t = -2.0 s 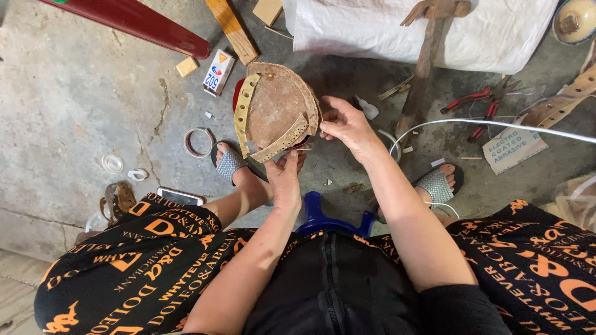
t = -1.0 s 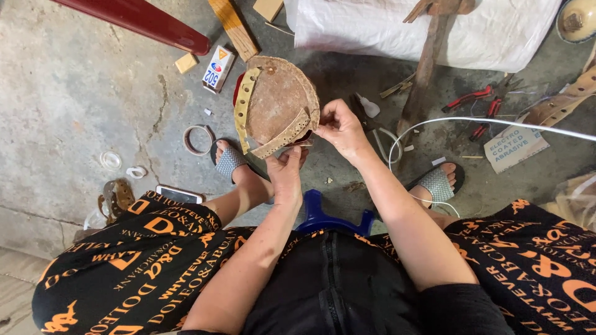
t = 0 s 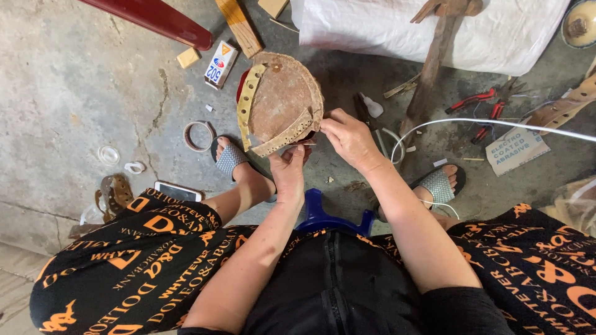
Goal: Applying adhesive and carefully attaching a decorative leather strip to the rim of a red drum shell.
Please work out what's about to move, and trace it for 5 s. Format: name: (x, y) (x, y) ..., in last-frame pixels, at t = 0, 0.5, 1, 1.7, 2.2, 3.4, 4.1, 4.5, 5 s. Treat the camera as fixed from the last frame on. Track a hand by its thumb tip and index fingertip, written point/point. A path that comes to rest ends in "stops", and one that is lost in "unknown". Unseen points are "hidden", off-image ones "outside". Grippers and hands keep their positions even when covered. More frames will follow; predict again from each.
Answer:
red drum shell with perforated leather straps: (279, 100) (279, 100) (279, 99) (279, 99) (279, 101) (299, 96) (300, 89) (296, 88) (293, 86)
narrow brown decorative leather strip: (304, 144) (305, 142) (305, 141) (303, 142) (302, 141) (282, 106) (279, 103) (278, 99) (269, 105)
left hand: (300, 148)/(285, 142) (300, 148)/(285, 142) (299, 145)/(290, 146) (297, 146)/(288, 146) (301, 147)/(291, 144) (253, 89)/(263, 80) (266, 103)/(258, 68) (267, 99)/(257, 66) (254, 88)/(256, 67)
right hand: (323, 128)/(319, 129) (323, 126)/(323, 132) (323, 128)/(320, 132) (318, 142)/(321, 130) (315, 138)/(319, 132) (350, 119)/(352, 115) (343, 118)/(347, 114) (341, 117)/(345, 113) (332, 121)/(336, 117)

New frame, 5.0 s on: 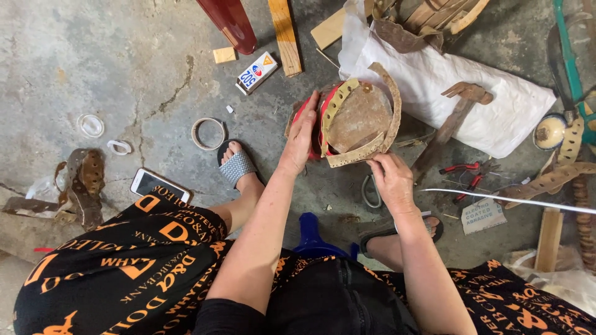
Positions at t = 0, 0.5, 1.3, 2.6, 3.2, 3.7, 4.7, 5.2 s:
red drum shell with perforated leather straps: (347, 121) (341, 125) (337, 134) (322, 125) (325, 125) (323, 129) (326, 127) (326, 125)
narrow brown decorative leather strip: (317, 130) (305, 109) hidden hidden hidden hidden hidden (284, 134)
left hand: (315, 113)/(319, 93) (298, 98)/(308, 88) (319, 90)/(318, 94) (299, 84)/(311, 85) (288, 76)/(316, 76) (274, 139)/(286, 89) (282, 131)/(295, 90) (294, 154)/(294, 85)
right hand: (369, 161)/(374, 159) (359, 162)/(365, 159) (360, 164)/(365, 161) (357, 154)/(355, 150) (355, 157)/(359, 149) stops

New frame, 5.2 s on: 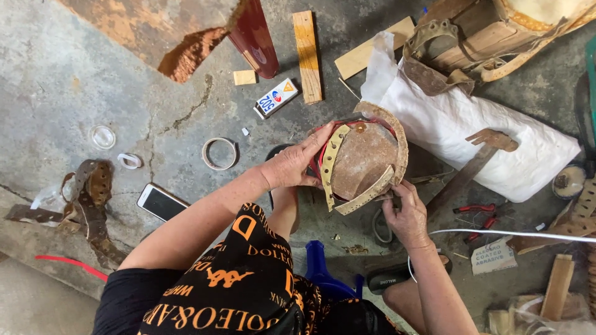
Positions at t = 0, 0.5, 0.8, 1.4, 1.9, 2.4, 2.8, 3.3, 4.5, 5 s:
red drum shell with perforated leather straps: (359, 162) (361, 160) (361, 158) (360, 156) (360, 150) (351, 128) (345, 118) (348, 132) (351, 149) (349, 145)
narrow brown decorative leather strip: (315, 166) (376, 200) (381, 200) (381, 191) (382, 186) (338, 135) (295, 86) (288, 102) (287, 90) (307, 114)
left hand: (324, 187)/(333, 121) (322, 189)/(333, 122) (325, 181)/(333, 122) (322, 180)/(326, 123) (346, 195)/(361, 175) (363, 170)/(365, 168) (347, 157)/(359, 150) (360, 178)/(368, 175) (277, 118)/(263, 104) (324, 93)/(337, 66)
right hand: (386, 196)/(393, 186) (386, 198)/(393, 182) (387, 200)/(395, 179) (389, 193)/(391, 181) (386, 187)/(391, 180) (367, 176)/(372, 168) (362, 161)/(365, 154) (363, 179)/(369, 174) (368, 186)/(372, 186) (366, 186)/(370, 185)

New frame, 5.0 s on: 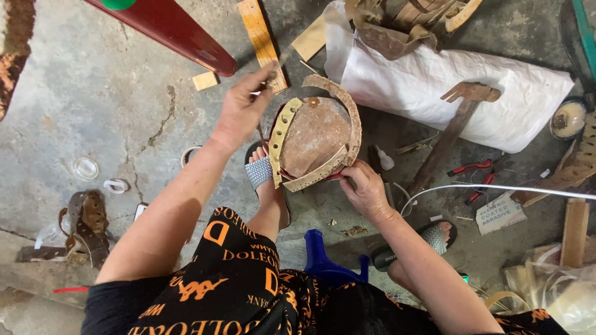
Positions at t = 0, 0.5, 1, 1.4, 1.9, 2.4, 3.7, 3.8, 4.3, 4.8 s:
narrow brown decorative leather strip: (260, 116) (324, 66) (364, 91) (372, 108) (372, 117) (374, 115) (367, 142) stops
left hand: (271, 92)/(274, 62) (298, 86)/(315, 70) (301, 95)/(312, 88) (320, 105)/(323, 99) (317, 105)/(323, 101) (320, 102)/(324, 97) (320, 104)/(324, 103) stops
right hand: (339, 174)/(341, 173) (339, 175)/(341, 172) (335, 176)/(337, 172) (337, 179)/(340, 170) (339, 178)/(345, 170) (341, 180)/(351, 174) (344, 172)/(375, 144) (342, 172)/(367, 149) (346, 173)/(366, 153) (348, 176)/(371, 144)

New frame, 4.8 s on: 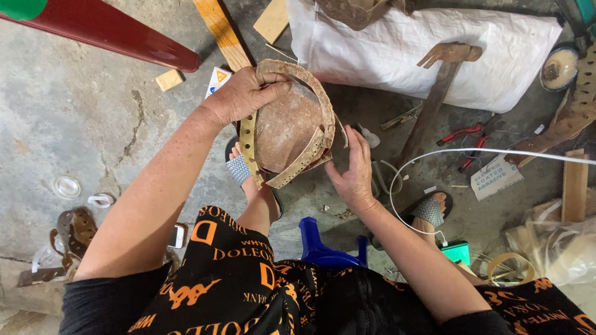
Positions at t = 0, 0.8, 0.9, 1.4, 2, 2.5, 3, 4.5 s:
red drum shell with perforated leather straps: (287, 126) (287, 126) (287, 126) (286, 126) (285, 95) (274, 85) (272, 75) (252, 74)
narrow brown decorative leather strip: (341, 128) (327, 154) (328, 155) (319, 161) (310, 137) (271, 109) (272, 105) (244, 104)
left hand: (283, 90)/(288, 91) (284, 90)/(287, 84) (285, 90)/(289, 84) (282, 87)/(288, 85) (223, 91)/(224, 61) (239, 116)/(224, 87) (254, 123)/(232, 88) (270, 142)/(266, 135)
right hand: (330, 163)/(348, 126) (330, 165)/(337, 139) (331, 167)/(335, 142) (329, 165)/(325, 146) (330, 132)/(331, 123) (317, 102)/(319, 90) (316, 100)/(315, 89) (297, 104)/(296, 95)

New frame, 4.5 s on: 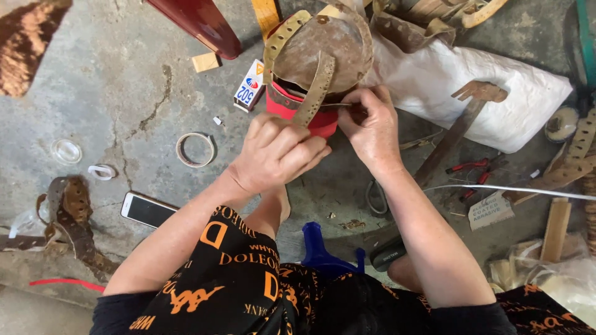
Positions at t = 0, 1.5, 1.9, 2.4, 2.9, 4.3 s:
red drum shell with perforated leather straps: (314, 74) (310, 81) (308, 81) (307, 81) (306, 79) (301, 78)
narrow brown decorative leather strip: (289, 101) (319, 121) (317, 120) (318, 122) (330, 122) (333, 120)
left hand: (326, 146)/(323, 139) (305, 107)/(309, 88) (303, 110)/(307, 94) (306, 125)/(305, 100) (323, 124)/(322, 117) (319, 121)/(328, 114)
right hand: (342, 112)/(344, 104) (336, 126)/(337, 117) (337, 125)/(337, 116) (337, 126)/(337, 118) (334, 128)/(336, 119) (342, 121)/(336, 111)

